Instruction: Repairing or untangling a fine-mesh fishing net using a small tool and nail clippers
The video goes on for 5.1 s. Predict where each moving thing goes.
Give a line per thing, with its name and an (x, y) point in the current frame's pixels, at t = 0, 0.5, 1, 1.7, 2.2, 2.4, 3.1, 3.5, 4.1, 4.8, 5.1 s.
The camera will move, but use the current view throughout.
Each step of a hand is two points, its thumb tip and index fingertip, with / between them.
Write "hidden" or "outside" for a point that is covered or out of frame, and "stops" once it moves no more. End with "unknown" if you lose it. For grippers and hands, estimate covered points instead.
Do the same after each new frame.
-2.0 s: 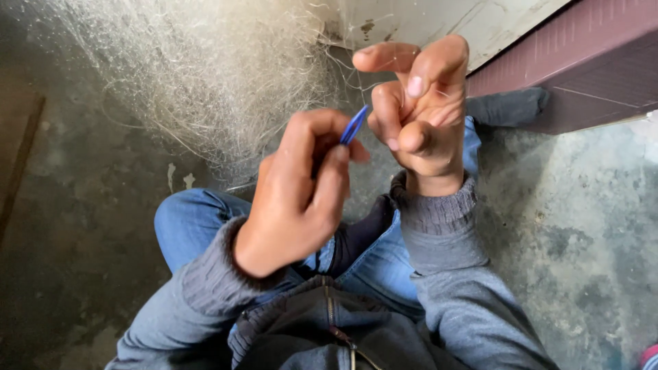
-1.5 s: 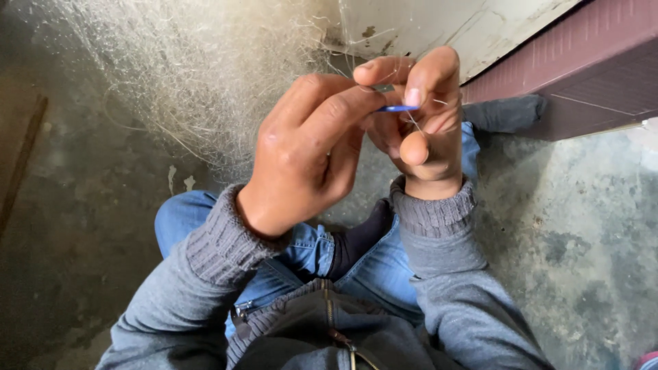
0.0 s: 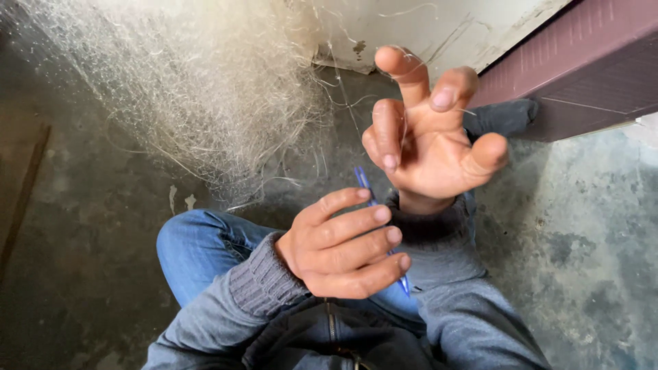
blue plastic netting needle: (382, 228) (377, 311) (331, 331) (328, 61) (304, 104) (307, 108) (298, 109) (293, 109) (279, 96) (312, 103) (292, 100)
translucent fine-mesh fishing net: (211, 82) (211, 91) (211, 93) (191, 81) (217, 81) (212, 86) (209, 89) (205, 90) (209, 89) (213, 86) (221, 84)
left hand: (393, 254)/(406, 263) (385, 301)/(384, 293) (344, 320)/(353, 310) (366, 60)/(368, 32) (345, 94)/(343, 108) (350, 99)/(349, 111) (329, 98)/(336, 108) (320, 98)/(330, 108) (299, 93)/(320, 104) (333, 97)/(348, 110) (316, 98)/(330, 84)
right hand: (495, 142)/(440, 115) (552, 159)/(451, 113) (529, 144)/(442, 111) (534, 132)/(445, 114) (566, 124)/(477, 108) (579, 121)/(490, 110) (583, 144)/(470, 112) (595, 126)/(482, 106) (600, 111)/(484, 87) (605, 114)/(516, 109) (605, 134)/(510, 119)

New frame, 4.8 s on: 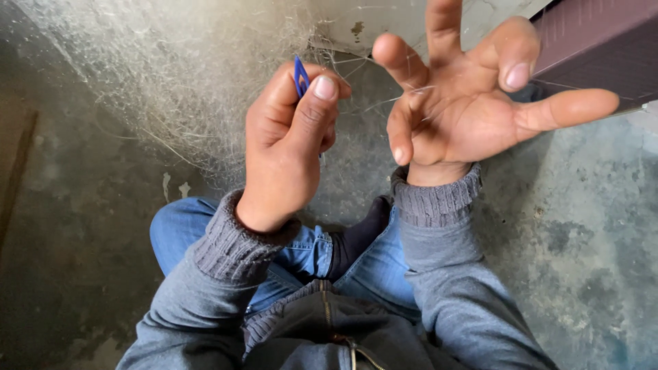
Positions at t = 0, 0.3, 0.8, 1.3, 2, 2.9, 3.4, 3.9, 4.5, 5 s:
blue plastic netting needle: (303, 88) (282, 86) (210, 330) (334, 264) (310, 48) (298, 60) (322, 73) (314, 70) (300, 87) (283, 97)
translucent fine-mesh fishing net: (197, 70) (205, 68) (204, 75) (206, 81) (217, 56) (203, 64) (208, 65) (201, 68) (195, 74) (196, 77)
left hand: (325, 82)/(341, 96) (307, 83)/(322, 68) (218, 346)/(200, 300) (308, 251)/(339, 225) (355, 49)/(352, 51) (331, 49)/(339, 53) (325, 75)/(373, 56) (332, 60)/(363, 58) (322, 78)/(342, 75) (296, 92)/(328, 85)
right hand: (611, 101)/(517, 95) (610, 122)/(511, 106) (582, 96)/(478, 75) (563, 102)/(480, 86) (536, 88)/(468, 81) (567, 109)/(481, 69) (577, 119)/(494, 54) (589, 121)/(503, 59) (612, 103)/(547, 59) (605, 109)/(533, 79)

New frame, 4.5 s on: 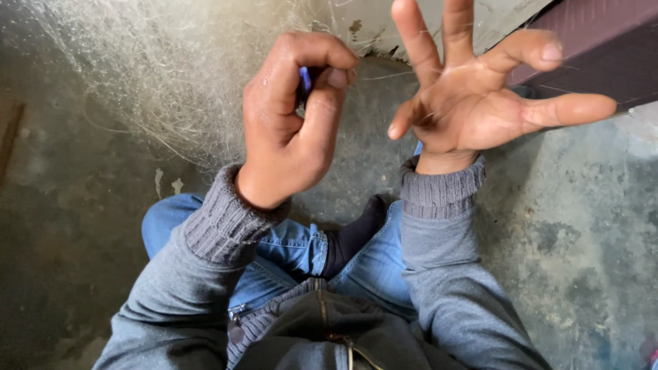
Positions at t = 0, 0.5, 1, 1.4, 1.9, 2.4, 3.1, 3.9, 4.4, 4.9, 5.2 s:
blue plastic netting needle: (305, 82) (287, 93) (283, 260) (353, 269) (356, 241) (349, 235) (341, 243) (346, 176) (351, 115) (350, 96) (468, 291)
translucent fine-mesh fishing net: (195, 66) (197, 68) (195, 83) (193, 92) (205, 93) (201, 94) (206, 94) (199, 94) (193, 89) (191, 91) (196, 95)
left hand: (328, 74)/(350, 71) (301, 87)/(335, 81) (318, 236)/(353, 236) (352, 249)/(393, 238) (347, 222)/(380, 210) (340, 215)/(374, 203) (334, 222)/(369, 206) (348, 320)/(340, 318) (340, 123)/(333, 107) (340, 100)/(330, 96) (453, 288)/(471, 272)
right hand: (613, 107)/(554, 61) (608, 113)/(542, 81) (603, 116)/(528, 74) (606, 121)/(532, 73) (608, 126)/(533, 79) (616, 112)/(537, 68) (617, 106)/(527, 58) (560, 127)/(469, 78) (547, 139)/(457, 95) (529, 151)/(444, 101) (395, 142)/(430, 88)

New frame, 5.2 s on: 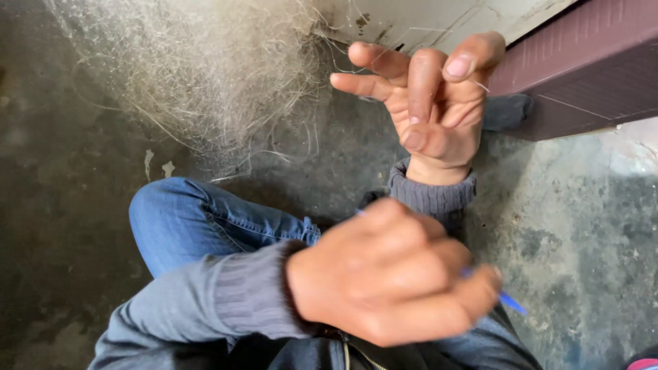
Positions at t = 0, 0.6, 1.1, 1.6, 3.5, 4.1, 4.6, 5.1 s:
blue plastic netting needle: (483, 284) (377, 79) (422, 62) (435, 86) hidden hidden (402, 345) (408, 356)
translucent fine-mesh fishing net: (211, 62) (214, 43) (224, 38) (231, 38) (234, 61) (211, 59) stops
left hand: (468, 280)/(486, 265) (400, 82)/(409, 78) (402, 47)/(402, 60) (421, 76)/(418, 80) unknown
right hand: (412, 132)/(458, 76) (538, 78)/(483, 58) (505, 73)/(451, 70) (490, 69)/(437, 71) (572, 97)/(463, 50) (577, 109)/(459, 86) (560, 117)/(477, 78) (579, 132)/(499, 70)

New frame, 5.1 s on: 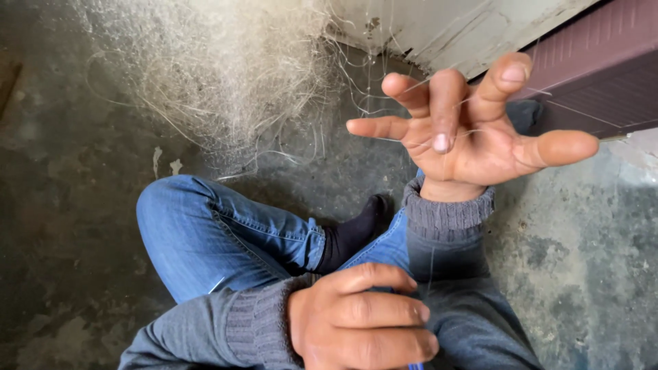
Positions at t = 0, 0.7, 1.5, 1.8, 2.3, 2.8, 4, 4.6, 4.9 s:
blue plastic netting needle: (415, 365) (432, 333) stops
silver nail clippers: hidden hidden hidden hidden hidden hidden hidden (209, 301) (202, 277)
translucent fine-mesh fishing net: (224, 62) (217, 63) (237, 61) (232, 61) (235, 69) (230, 62) (244, 95) (259, 94) (262, 95)
left hand: (408, 361)/(428, 346) (365, 122)/(361, 98) (416, 143)/(420, 130) (426, 135)/(432, 124) (433, 142)/(443, 128) (398, 75)/(396, 72) (247, 277)/(231, 247) (217, 313)/(217, 293) (223, 281)/(224, 271)
right hand: (594, 141)/(514, 78) (592, 129)/(521, 89) (592, 142)/(533, 104) (603, 163)/(548, 120) (600, 192)/(560, 138) (609, 163)/(557, 112) (622, 146)/(556, 113) (607, 142)/(547, 119) (570, 136)/(520, 118)

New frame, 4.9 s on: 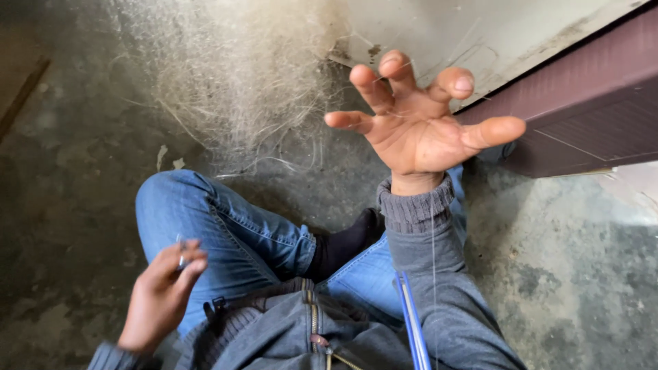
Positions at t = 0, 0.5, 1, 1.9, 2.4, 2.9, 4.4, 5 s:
silver nail clippers: (181, 259) (292, 152) (336, 137) (326, 124) (320, 123) (314, 192) (359, 199) (364, 201)
translucent fine-mesh fishing net: (245, 66) (222, 61) (223, 60) (222, 54) (222, 52) (227, 57) (235, 58) (232, 59)
left hand: (201, 266)/(204, 256) (313, 162)/(226, 89) (331, 146)/(312, 126) (319, 136)/(306, 117) (315, 137)/(305, 120) (332, 193)/(312, 164) (369, 181)/(373, 151) (393, 207)/(378, 146)
right hand: (519, 123)/(465, 94) (530, 136)/(478, 89) (520, 146)/(463, 104) (493, 145)/(440, 106) (485, 142)/(432, 110) (501, 123)/(453, 92) (450, 127)/(438, 79) (392, 132)/(434, 87)

